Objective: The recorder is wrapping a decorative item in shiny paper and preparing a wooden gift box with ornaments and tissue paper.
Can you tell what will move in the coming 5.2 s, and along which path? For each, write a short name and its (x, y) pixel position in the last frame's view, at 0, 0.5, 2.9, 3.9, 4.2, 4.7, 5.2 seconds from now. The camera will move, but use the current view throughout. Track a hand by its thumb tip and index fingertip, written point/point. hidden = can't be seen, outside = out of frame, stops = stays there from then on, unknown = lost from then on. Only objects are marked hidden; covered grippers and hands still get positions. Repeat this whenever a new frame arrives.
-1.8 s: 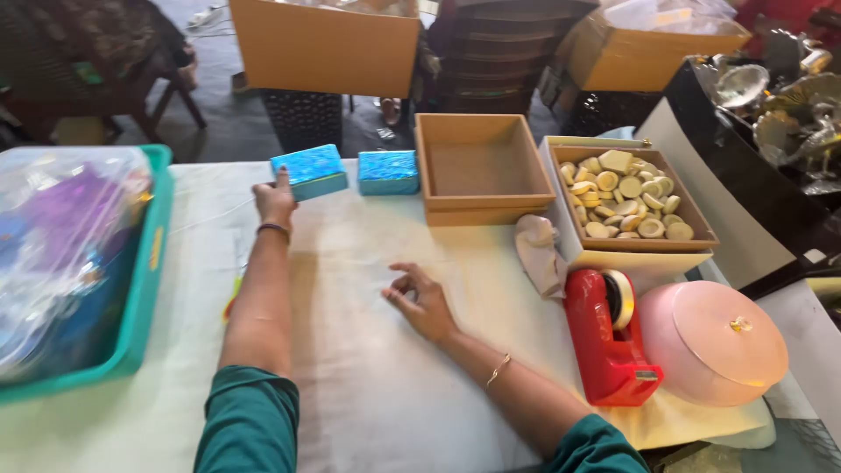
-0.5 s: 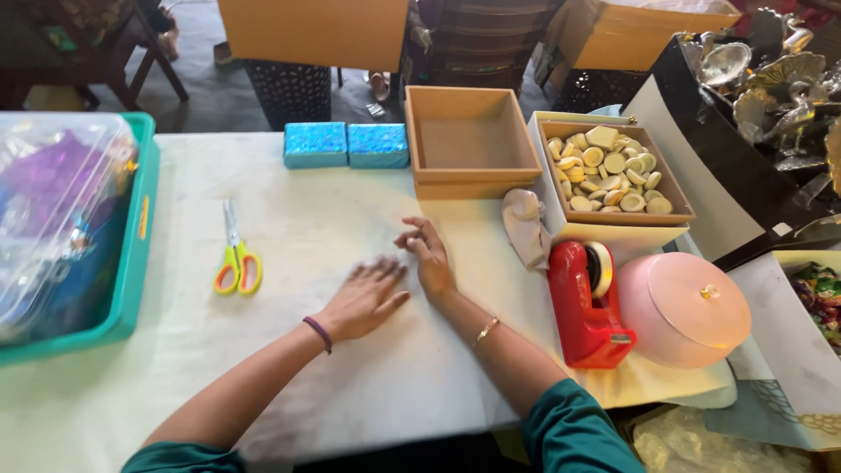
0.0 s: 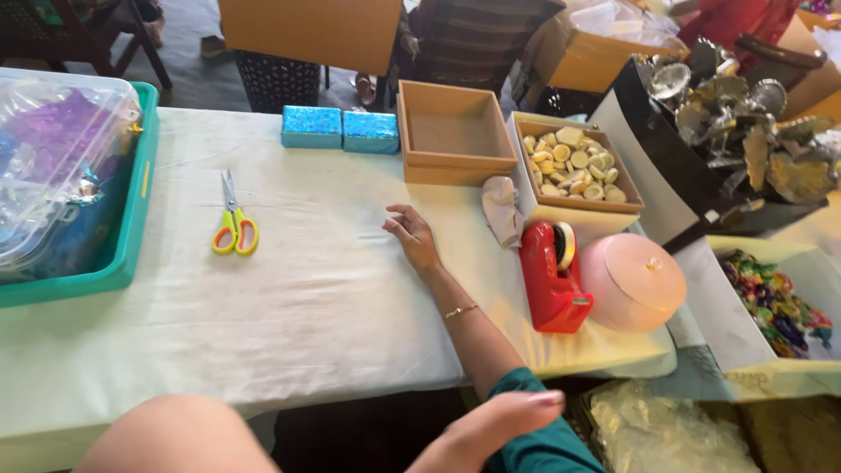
brown wooden block: hidden hidden hidden hidden (148, 319) (402, 238) (405, 239)
pale pink wiping cloth: (502, 210) (502, 210) (502, 210) (502, 210) (509, 209) (493, 215) (455, 197)
right hand: (389, 221)/(388, 211) (383, 227)/(382, 215) (371, 239)/(372, 231) (414, 241)/(420, 226) (488, 227)/(503, 205) (483, 216)/(490, 212) (450, 211)/(458, 196)

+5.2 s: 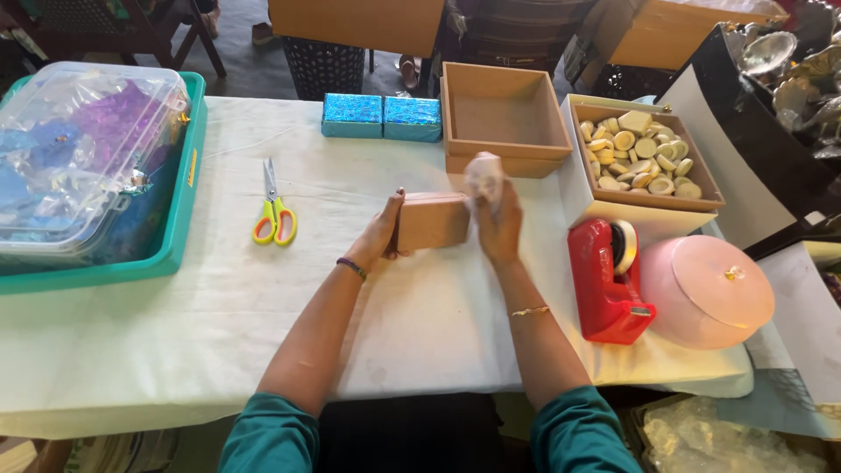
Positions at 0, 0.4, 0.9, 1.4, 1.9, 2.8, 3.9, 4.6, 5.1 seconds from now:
brown wooden block: (431, 221) (417, 210) (427, 209) (429, 211) (434, 213) (448, 219) (451, 217) (448, 217) (443, 220)
pale pink wiping cloth: (484, 179) (420, 197) (417, 193) (415, 195) (403, 199) (432, 201) (429, 196) (446, 191) (441, 195)
left hand: (403, 191)/(418, 210) (401, 192)/(403, 184) (393, 192)/(401, 185) (390, 191)/(407, 192) (384, 194)/(408, 191) (436, 237)/(409, 174) (433, 234)/(400, 176) (580, 472)/(542, 330) (546, 460)/(628, 449)
right hand: (478, 193)/(488, 178) (422, 226)/(428, 194) (423, 225)/(418, 196) (425, 223)/(427, 188) (415, 234)/(408, 197) (432, 208)/(427, 202) (421, 216)/(419, 199) (446, 196)/(444, 197) (440, 197)/(439, 197)

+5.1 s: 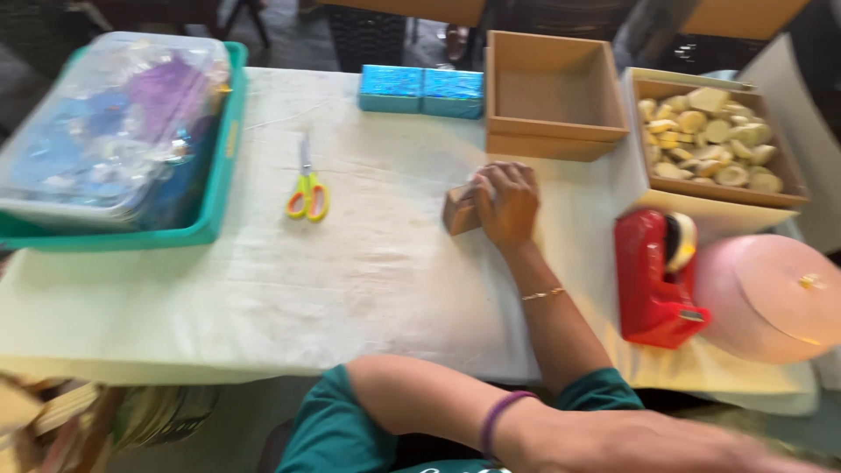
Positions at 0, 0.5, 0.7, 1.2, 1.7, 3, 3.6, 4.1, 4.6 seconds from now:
pale pink wiping cloth: (480, 173) (482, 172) (484, 174) (492, 175) (508, 161) (460, 172) (492, 168) (474, 178) (463, 177)
left hand: (575, 472)/outside outside outside (473, 222)/(457, 189) (476, 223)/(454, 205) (472, 216)/(458, 209) (475, 225)/(456, 210) (473, 226)/(455, 210) (466, 219)/(457, 206)
right hand: (479, 175)/(478, 176) (480, 176)/(479, 176) (480, 178)/(479, 178) (486, 170)/(487, 166) (490, 170)/(492, 166) (458, 187)/(457, 173) (481, 177)/(482, 171) (471, 175)/(474, 176) (451, 187)/(455, 183)

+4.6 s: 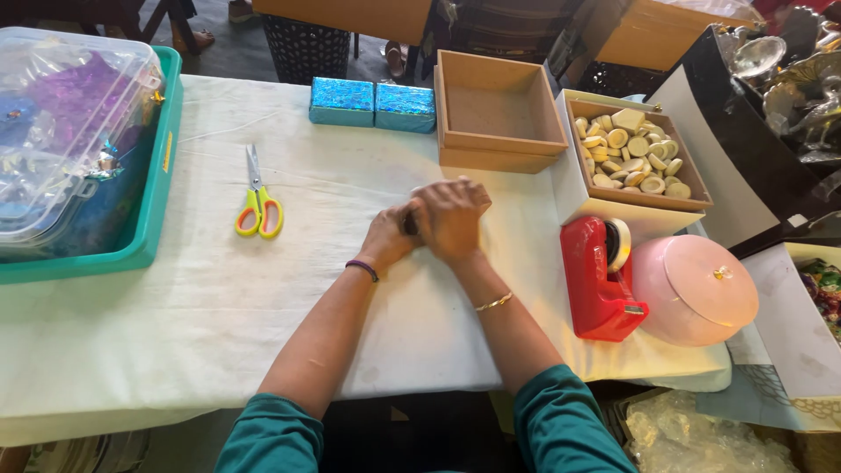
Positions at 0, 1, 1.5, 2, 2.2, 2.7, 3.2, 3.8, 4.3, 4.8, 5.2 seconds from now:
pale pink wiping cloth: (427, 189) (423, 191) (427, 186) (488, 191) (472, 204) (465, 185) (472, 190) (479, 202) (456, 203) (467, 193) (452, 201)
left hand: (426, 231)/(417, 218) (427, 233)/(420, 218) (429, 234)/(419, 222) (451, 241)/(437, 199) (461, 240)/(450, 209) (452, 237)/(439, 219) (458, 237)/(440, 222) (459, 235)/(444, 202) (456, 238)/(441, 216) (451, 243)/(433, 228) (446, 243)/(430, 229)
right hand: (416, 199)/(419, 196) (405, 210)/(408, 196) (407, 209)/(407, 199) (509, 172)/(486, 181) (476, 187)/(473, 192) (462, 187)/(460, 183) (479, 183)/(467, 182) (496, 178)/(471, 176) (459, 190)/(460, 195) (469, 187)/(469, 187) (449, 196)/(448, 199)

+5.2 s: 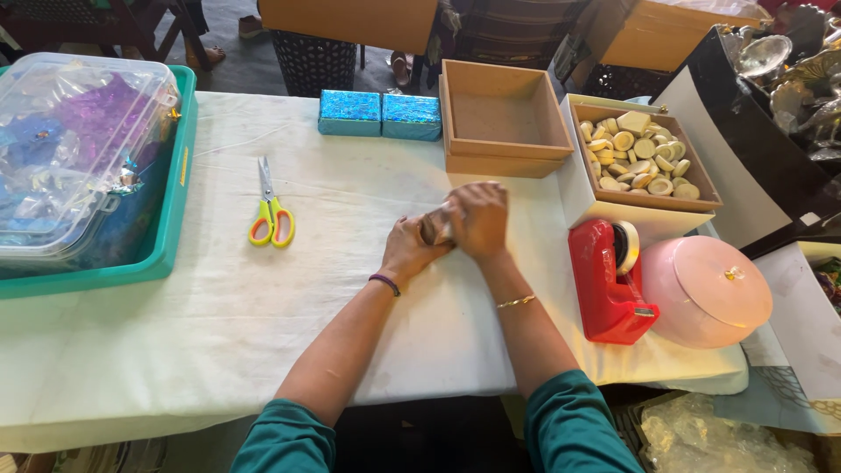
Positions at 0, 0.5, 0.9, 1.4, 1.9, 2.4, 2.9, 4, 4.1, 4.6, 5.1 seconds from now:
pale pink wiping cloth: (455, 204) (428, 219) (499, 200) (429, 212) (428, 211) (473, 197) (460, 204) (480, 196) (481, 195) (439, 223) (482, 192)
left hand: (451, 247)/(434, 233) (444, 244)/(434, 236) (460, 246)/(440, 228) (456, 244)/(445, 229) (453, 242)/(447, 231) (465, 242)/(454, 216) (461, 238)/(447, 223) (466, 237)/(452, 215) (468, 237)/(453, 212) (460, 248)/(450, 193) (463, 250)/(452, 217)
right hand: (451, 199)/(451, 202) (424, 212)/(428, 213) (513, 171)/(489, 181) (427, 220)/(431, 216) (430, 218)/(429, 210) (490, 188)/(472, 190) (469, 194)/(457, 189) (501, 182)/(475, 181) (504, 180)/(477, 179) (429, 220)/(437, 208) (491, 178)/(488, 179)

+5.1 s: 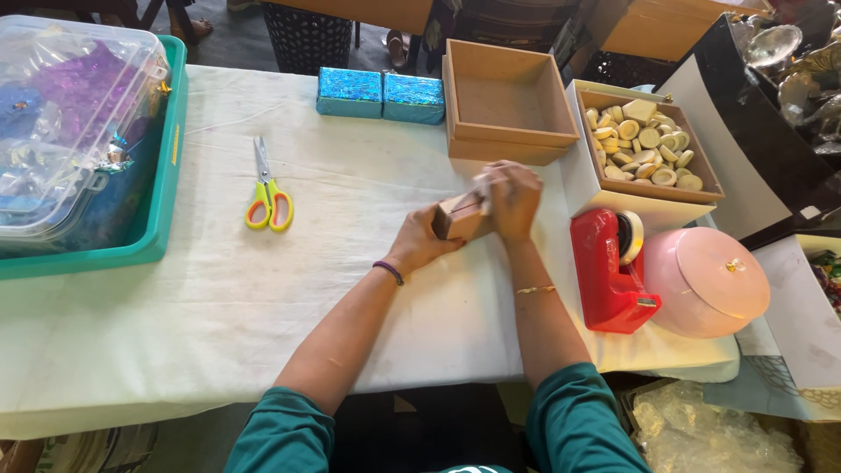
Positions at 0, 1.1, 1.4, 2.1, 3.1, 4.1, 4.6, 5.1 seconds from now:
brown wooden block: (470, 214) (451, 204) (455, 196) (442, 204) (437, 196) (434, 198) (431, 194) (435, 189)
pale pink wiping cloth: (486, 184) (476, 179) (427, 190) (429, 172) (428, 192) (461, 193) (414, 183) (422, 179)
left hand: (464, 242)/(453, 209) (449, 227)/(445, 188) (440, 224)/(434, 204) (419, 184)/(411, 171) (403, 177)/(410, 176) (425, 188)/(412, 179) (389, 172)/(397, 179) (399, 174)/(405, 170)
right hand: (496, 170)/(492, 171) (475, 176)/(469, 167) (424, 208)/(420, 192) (428, 203)/(425, 170) (430, 217)/(426, 188) (455, 185)/(464, 158) (404, 224)/(398, 183) (415, 212)/(411, 173)

